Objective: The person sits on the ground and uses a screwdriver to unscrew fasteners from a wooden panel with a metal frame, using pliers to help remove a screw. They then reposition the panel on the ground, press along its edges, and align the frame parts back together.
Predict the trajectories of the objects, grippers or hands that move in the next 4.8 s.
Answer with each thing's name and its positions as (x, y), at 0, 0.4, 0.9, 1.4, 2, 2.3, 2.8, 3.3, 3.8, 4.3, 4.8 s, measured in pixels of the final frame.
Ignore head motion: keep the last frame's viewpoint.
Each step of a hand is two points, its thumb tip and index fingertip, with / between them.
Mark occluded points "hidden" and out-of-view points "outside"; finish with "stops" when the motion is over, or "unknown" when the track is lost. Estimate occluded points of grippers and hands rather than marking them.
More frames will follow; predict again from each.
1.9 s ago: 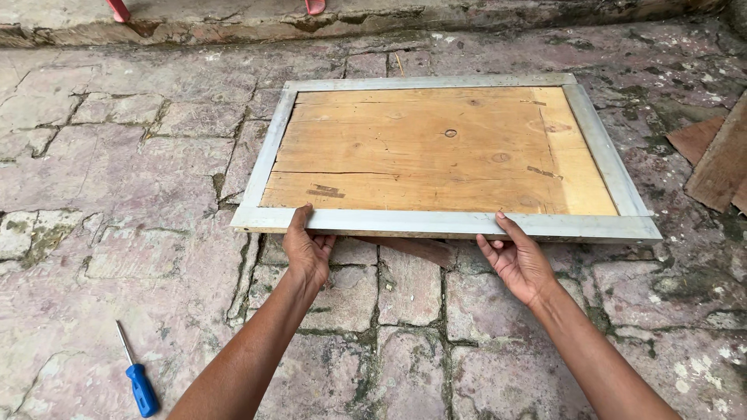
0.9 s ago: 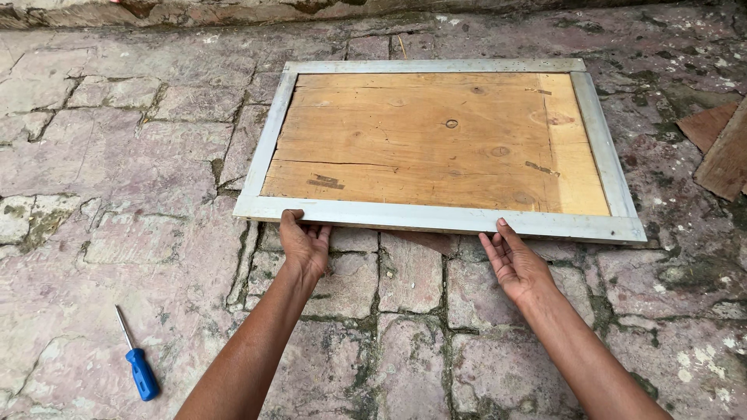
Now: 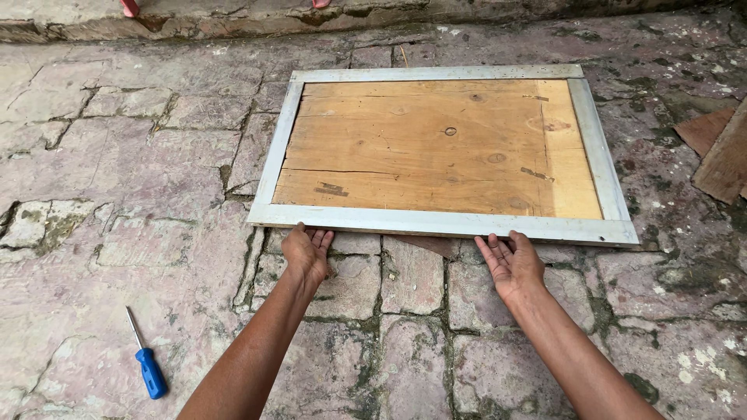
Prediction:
wooden panel with metal frame: (438, 147) (434, 145) (433, 144) (433, 143) (432, 136) stops
left hand: (301, 225)/(303, 226) (301, 223)/(309, 222) (299, 224)/(302, 223) (299, 223)/(313, 233) (300, 216)/(311, 239) (355, 223)/(338, 198) (362, 231)/(376, 181) (379, 199)/(373, 176) (399, 168)/(390, 139) (398, 165)/(388, 134) (393, 156)/(385, 133)
right hand: (508, 235)/(506, 238) (512, 236)/(506, 238) (512, 238)/(507, 239) (514, 236)/(509, 240) (515, 233)/(506, 241) (471, 237)/(487, 188) (466, 238)/(466, 185) (467, 224)/(474, 192) (470, 171)/(486, 135) (574, 121)/(629, 99) (568, 144)/(608, 120)

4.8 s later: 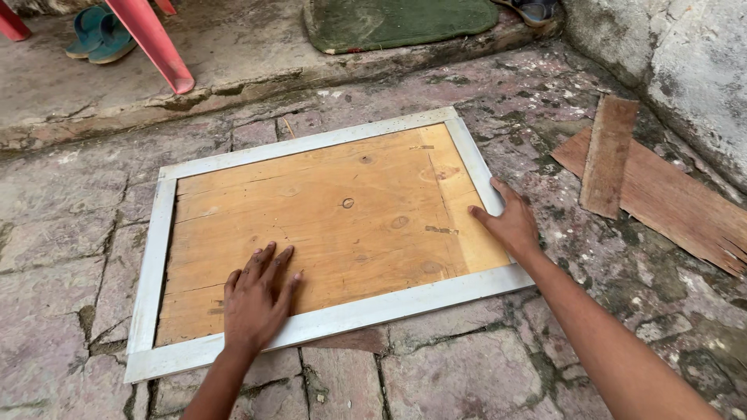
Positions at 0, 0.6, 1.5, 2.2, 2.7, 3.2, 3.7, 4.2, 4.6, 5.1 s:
left hand: (296, 275)/(283, 245) (125, 266)/(130, 266) (185, 287)/(145, 266) (202, 290)/(160, 263) (317, 311)/(311, 281) (200, 388)/(203, 346) (254, 251)/(251, 238) (311, 209)/(306, 190) (219, 234)/(207, 225) (188, 279)/(188, 264)
right hand: (471, 211)/(498, 180) (511, 170)/(497, 170) (478, 205)/(490, 179) (470, 221)/(491, 180) (458, 233)/(478, 191) (454, 232)/(475, 195) (447, 230)/(444, 173) (387, 169)/(391, 158) (402, 149)/(417, 140) (348, 180)/(358, 153)

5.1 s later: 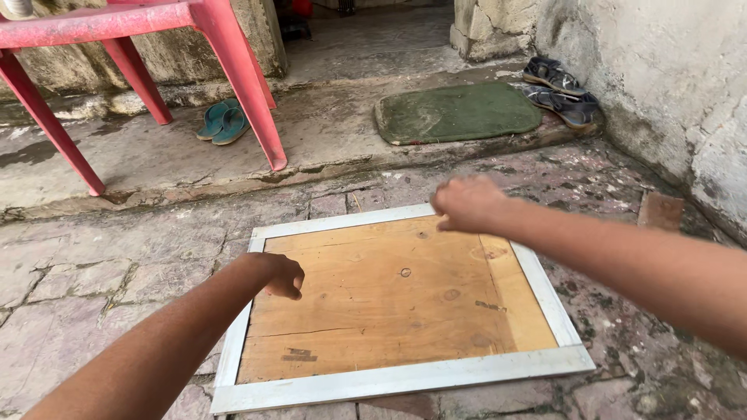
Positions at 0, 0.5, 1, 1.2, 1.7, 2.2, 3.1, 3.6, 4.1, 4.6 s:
left hand: (298, 299)/(296, 288) (327, 292)/(326, 276) (344, 284)/(344, 261) (360, 268)/(360, 242) (405, 228)/(391, 201) (415, 219)/(401, 204) (397, 219)/(390, 205) (398, 221)/(390, 204) (385, 220)/(379, 202) (361, 240)/(356, 207)
right hand: (440, 234)/(448, 214) (450, 282)/(430, 233) (444, 342)/(423, 277) (448, 371)/(414, 304) (418, 341)/(402, 271) (434, 357)/(409, 284) (426, 280)/(421, 231) (427, 283)/(420, 236) unknown

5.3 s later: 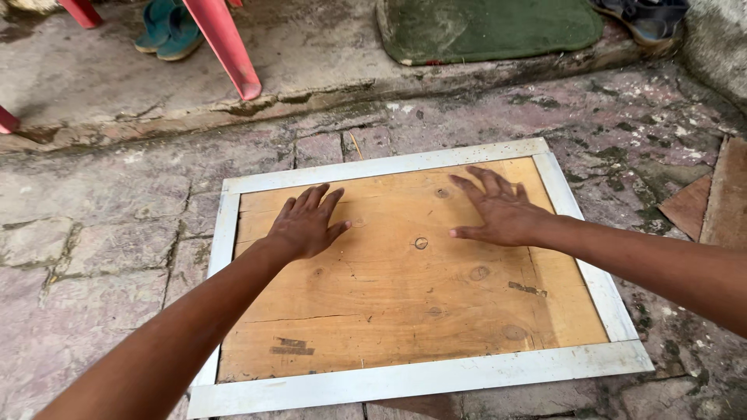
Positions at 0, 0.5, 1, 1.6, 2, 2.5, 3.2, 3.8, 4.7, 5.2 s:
left hand: (347, 223)/(336, 189) (266, 276)/(238, 224) (282, 261)/(251, 207) (292, 261)/(265, 208) (292, 264)/(267, 210) (290, 265)/(265, 211) (291, 265)/(266, 212) (292, 266)/(268, 213) (261, 269)/(230, 241) (244, 267)/(212, 264)
right hand: (453, 237)/(456, 178) (522, 244)/(535, 173) (520, 231)/(543, 152) (535, 236)/(556, 164) (535, 239)/(553, 171) (535, 239)/(552, 170) (535, 240)/(552, 172) (536, 242)/(553, 173) (555, 253)/(579, 199) (559, 247)/(601, 234)

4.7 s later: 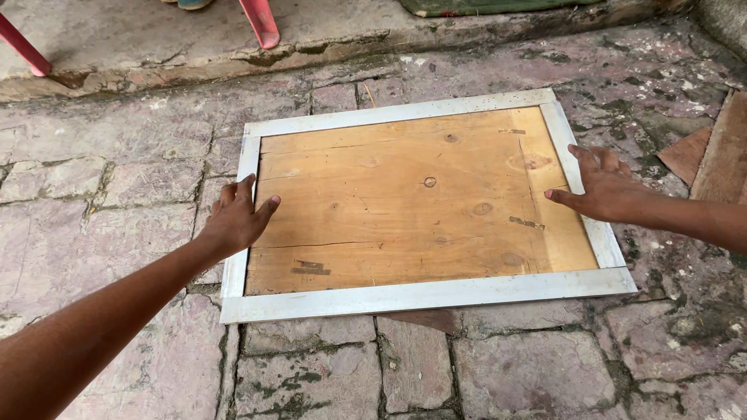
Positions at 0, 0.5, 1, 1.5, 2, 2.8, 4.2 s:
left hand: (276, 198)/(248, 176) (261, 200)/(230, 200) (255, 202)/(232, 219) (261, 210)/(239, 217) (262, 222)/(237, 217) (256, 220)/(233, 214) (257, 219)/(229, 214)
right hand: (550, 196)/(577, 148) (555, 194)/(597, 185) (566, 184)/(592, 196) (564, 192)/(592, 193) (562, 198)/(592, 201) (564, 198)/(600, 192) (554, 194)/(593, 180)

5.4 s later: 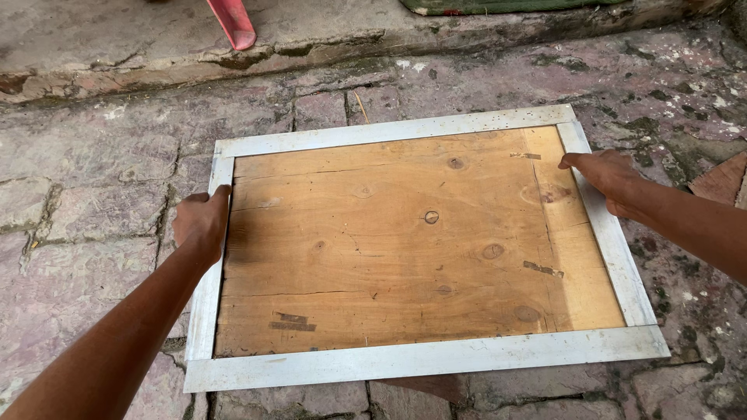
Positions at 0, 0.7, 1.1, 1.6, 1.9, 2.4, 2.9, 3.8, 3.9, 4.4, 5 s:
left hand: (227, 193)/(211, 202) (333, 178)/(317, 118) (343, 189)/(347, 116) (342, 189)/(346, 116) (341, 191)/(346, 118) (345, 188)/(347, 117) (438, 367)/(461, 293) (419, 385)/(475, 334) (422, 390)/(479, 336) (431, 396)/(480, 337) (358, 395)/(348, 307)
right hand: (561, 168)/(582, 168) (480, 160)/(478, 97) (471, 172)/(452, 99) (470, 173)/(453, 108) (471, 176)/(453, 111) (474, 173)/(454, 107) (437, 164)/(440, 103) (414, 168)/(428, 117) (415, 175)/(429, 121) (423, 187)/(427, 137) (529, 393)/(513, 291)

